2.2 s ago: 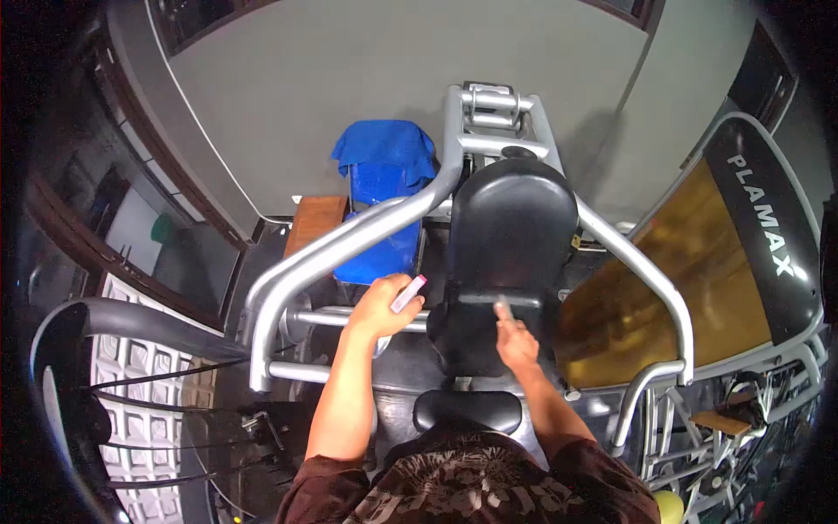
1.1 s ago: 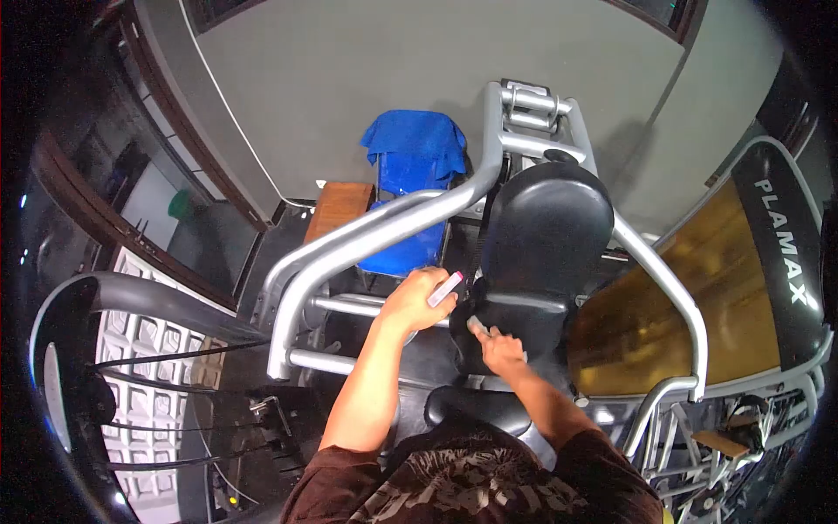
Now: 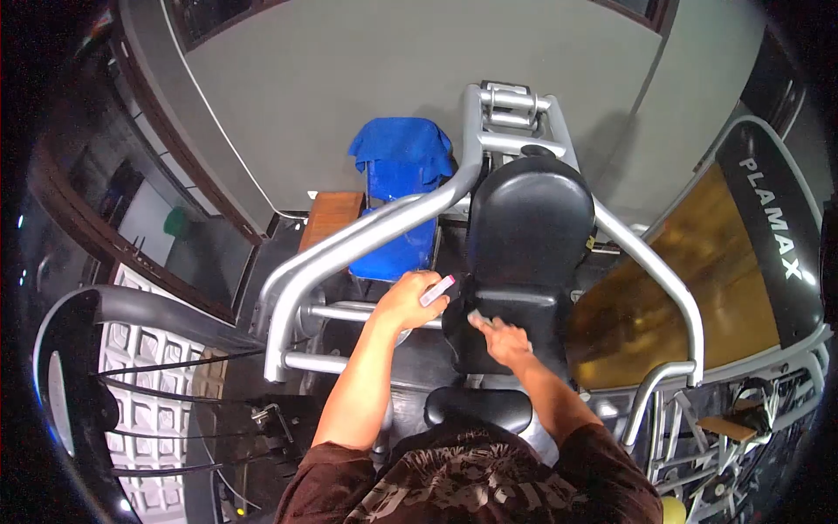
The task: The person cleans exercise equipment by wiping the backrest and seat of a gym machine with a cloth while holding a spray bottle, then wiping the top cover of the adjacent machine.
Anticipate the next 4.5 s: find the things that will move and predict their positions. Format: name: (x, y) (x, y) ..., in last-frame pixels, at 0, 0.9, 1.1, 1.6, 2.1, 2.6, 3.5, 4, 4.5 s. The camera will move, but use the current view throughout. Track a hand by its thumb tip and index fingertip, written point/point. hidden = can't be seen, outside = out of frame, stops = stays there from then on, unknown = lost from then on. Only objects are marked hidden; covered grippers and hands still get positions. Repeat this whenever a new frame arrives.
spray bottle with pink nozzle: (431, 295) (429, 294) (429, 290) (426, 291) (424, 295) (428, 297) (428, 303) (438, 308) (461, 322)
small beige cloth: (478, 320) (489, 331) (487, 315) (495, 320) (496, 327) (500, 332) (506, 328) (509, 320) (528, 308)
left hand: (447, 302)/(436, 294) (446, 300)/(436, 293) (445, 297)/(436, 290) (443, 297)/(430, 293) (440, 300)/(428, 295) (443, 300)/(430, 295) (443, 309)/(432, 302) (455, 315)/(443, 307) (480, 333)/(467, 329)
right hand: (490, 334)/(474, 319) (502, 345)/(483, 329) (500, 329)/(480, 315) (511, 332)/(489, 318) (510, 340)/(492, 327) (513, 341)/(495, 333) (521, 340)/(503, 327) (522, 337)/(505, 321) (530, 327)/(522, 308)

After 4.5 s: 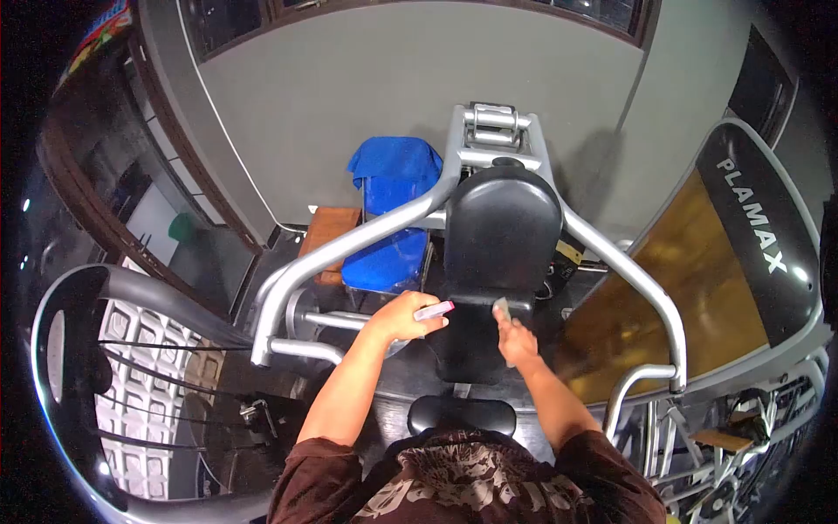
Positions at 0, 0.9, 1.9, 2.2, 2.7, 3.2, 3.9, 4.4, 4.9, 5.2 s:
small beige cloth: (501, 310) (462, 333) (497, 331) (510, 320) (510, 322) (468, 313) (481, 309) (488, 313) (509, 326) (530, 320)
right hand: (503, 329)/(497, 311) (467, 350)/(461, 331) (503, 346)/(496, 326) (523, 334)/(507, 319) (517, 339)/(509, 321) (471, 332)/(467, 309) (483, 329)/(481, 304) (485, 331)/(485, 311) (502, 333)/(516, 314) (521, 329)/(532, 310)

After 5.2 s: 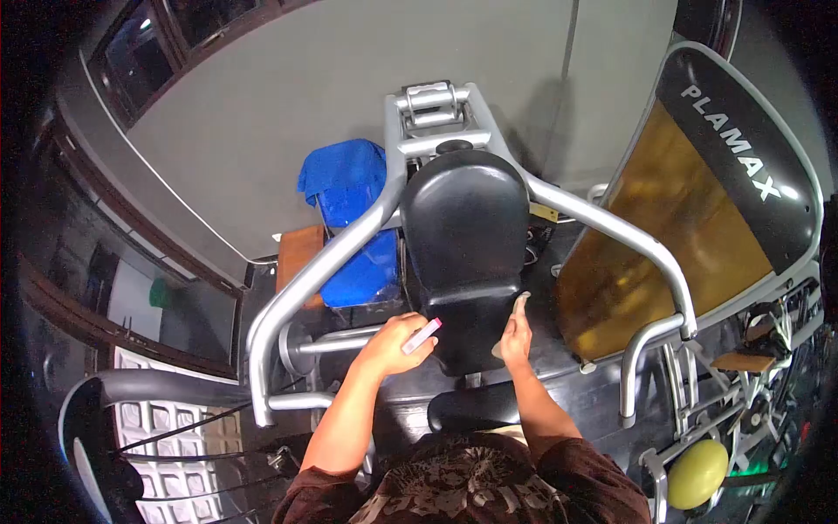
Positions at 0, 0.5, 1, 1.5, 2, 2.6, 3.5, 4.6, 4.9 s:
spray bottle with pink nozzle: (416, 341) (421, 338) (444, 379) (449, 375) (445, 385) (438, 392) (428, 421) (424, 428) (438, 447)
small beige cloth: (520, 304) (515, 324) (520, 334) (521, 309) (513, 333) (517, 303) (521, 395) (455, 304) (446, 341)
left hand: (435, 343)/(422, 339) (441, 341)/(432, 336) (468, 380)/(456, 379) (471, 370)/(461, 372) (466, 382)/(457, 383) (460, 388)/(452, 388) (450, 417)/(441, 417) (438, 420)/(434, 423) (447, 435)/(446, 438)
right hand: (513, 316)/(520, 294) (508, 331)/(520, 310) (514, 336)/(528, 316) (518, 314)/(527, 290) (523, 297)/(520, 286) (511, 317)/(518, 293) (514, 354)/(519, 347) (470, 328)/(453, 303) (466, 352)/(442, 336)

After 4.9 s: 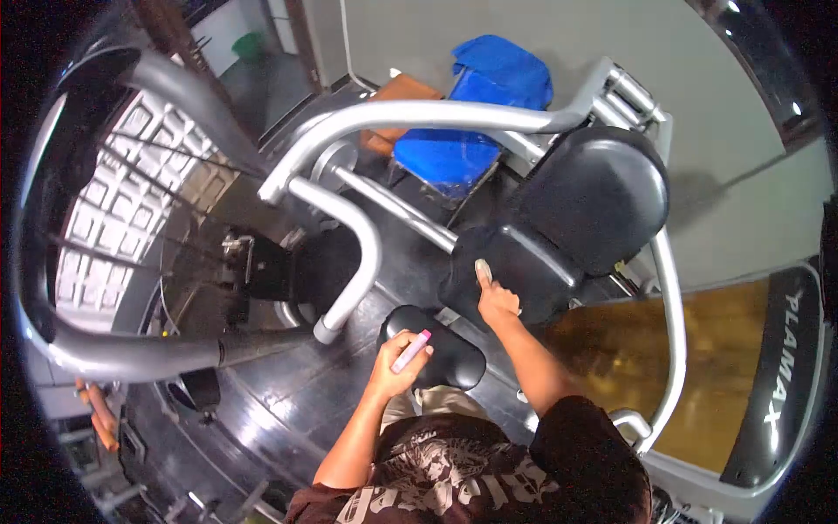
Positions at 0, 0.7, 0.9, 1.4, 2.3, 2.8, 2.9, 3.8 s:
spray bottle with pink nozzle: (410, 354) (423, 322) (420, 324) (377, 341) (368, 345) (371, 358) (372, 357) (403, 362)
small beige cloth: (482, 270) (490, 322) (499, 289) (451, 309) (467, 262) (449, 272) (469, 228) (469, 279)
left hand: (429, 351)/(424, 352) (440, 315)/(436, 319) (437, 320)/(431, 322) (392, 338)/(388, 338) (382, 345)/(380, 340) (387, 358)/(384, 356) (389, 358)/(386, 356) (423, 359)/(417, 360)
right hand: (489, 294)/(483, 263) (486, 291)/(482, 272) (506, 253)/(509, 232) (447, 281)/(448, 262) (459, 236)/(469, 229) (448, 260)/(451, 242) (465, 252)/(470, 229) (477, 291)/(471, 279)

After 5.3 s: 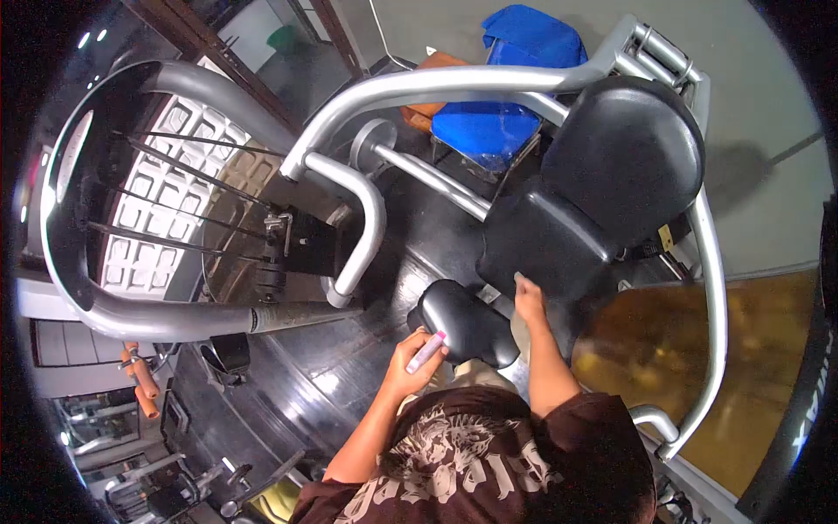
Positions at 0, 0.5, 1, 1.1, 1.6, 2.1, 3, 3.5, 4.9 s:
spray bottle with pink nozzle: (424, 354) (437, 346) (455, 333) (446, 337) (421, 328) (452, 331) (447, 332) (443, 333) (439, 340)
small beige cloth: (520, 321) (511, 337) (565, 295) (570, 269) (561, 260) (523, 308) (560, 278) (534, 292) (566, 269)
left hand: (446, 349)/(439, 351) (458, 344)/(452, 344) (476, 336)/(467, 334) (466, 340)/(460, 337) (440, 332)/(431, 330) (473, 334)/(463, 332) (465, 335)/(462, 333) (463, 333)/(456, 333) (459, 345)/(449, 345)
right hand: (520, 283)/(518, 278) (524, 298)/(526, 295) (576, 287)/(594, 284) (562, 268)/(584, 263) (545, 278)/(561, 261) (511, 319)/(516, 309) (552, 290)/(558, 275) (531, 298)/(537, 282) (552, 285)/(570, 265)

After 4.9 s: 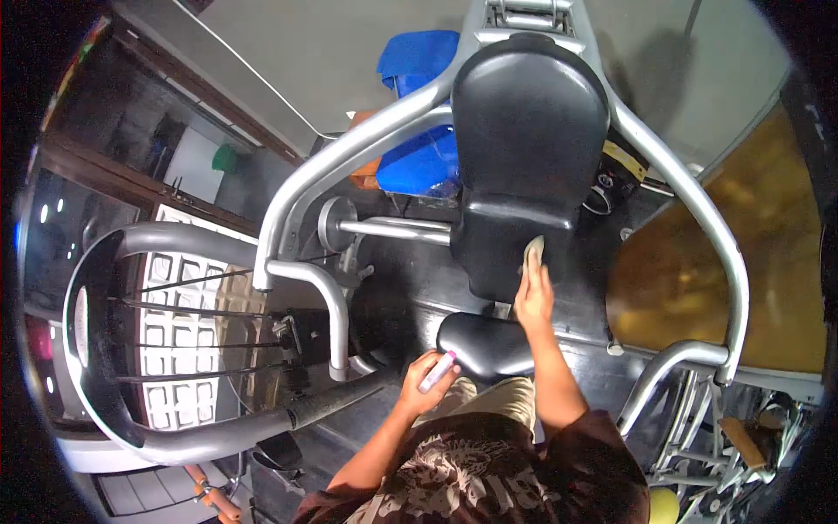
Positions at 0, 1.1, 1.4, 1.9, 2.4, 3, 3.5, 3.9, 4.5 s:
small beige cloth: (533, 254) (548, 287) (558, 269) (541, 291) (539, 284) (551, 269) (527, 283) (522, 256) (528, 294)
right hand: (528, 276)/(534, 249) (536, 301)/(549, 279) (546, 279)/(561, 261) (534, 305)/(543, 282) (535, 298)/(539, 275) (539, 274)/(553, 259) (551, 278)/(541, 266) (522, 257)/(536, 235) (560, 279)/(561, 276)

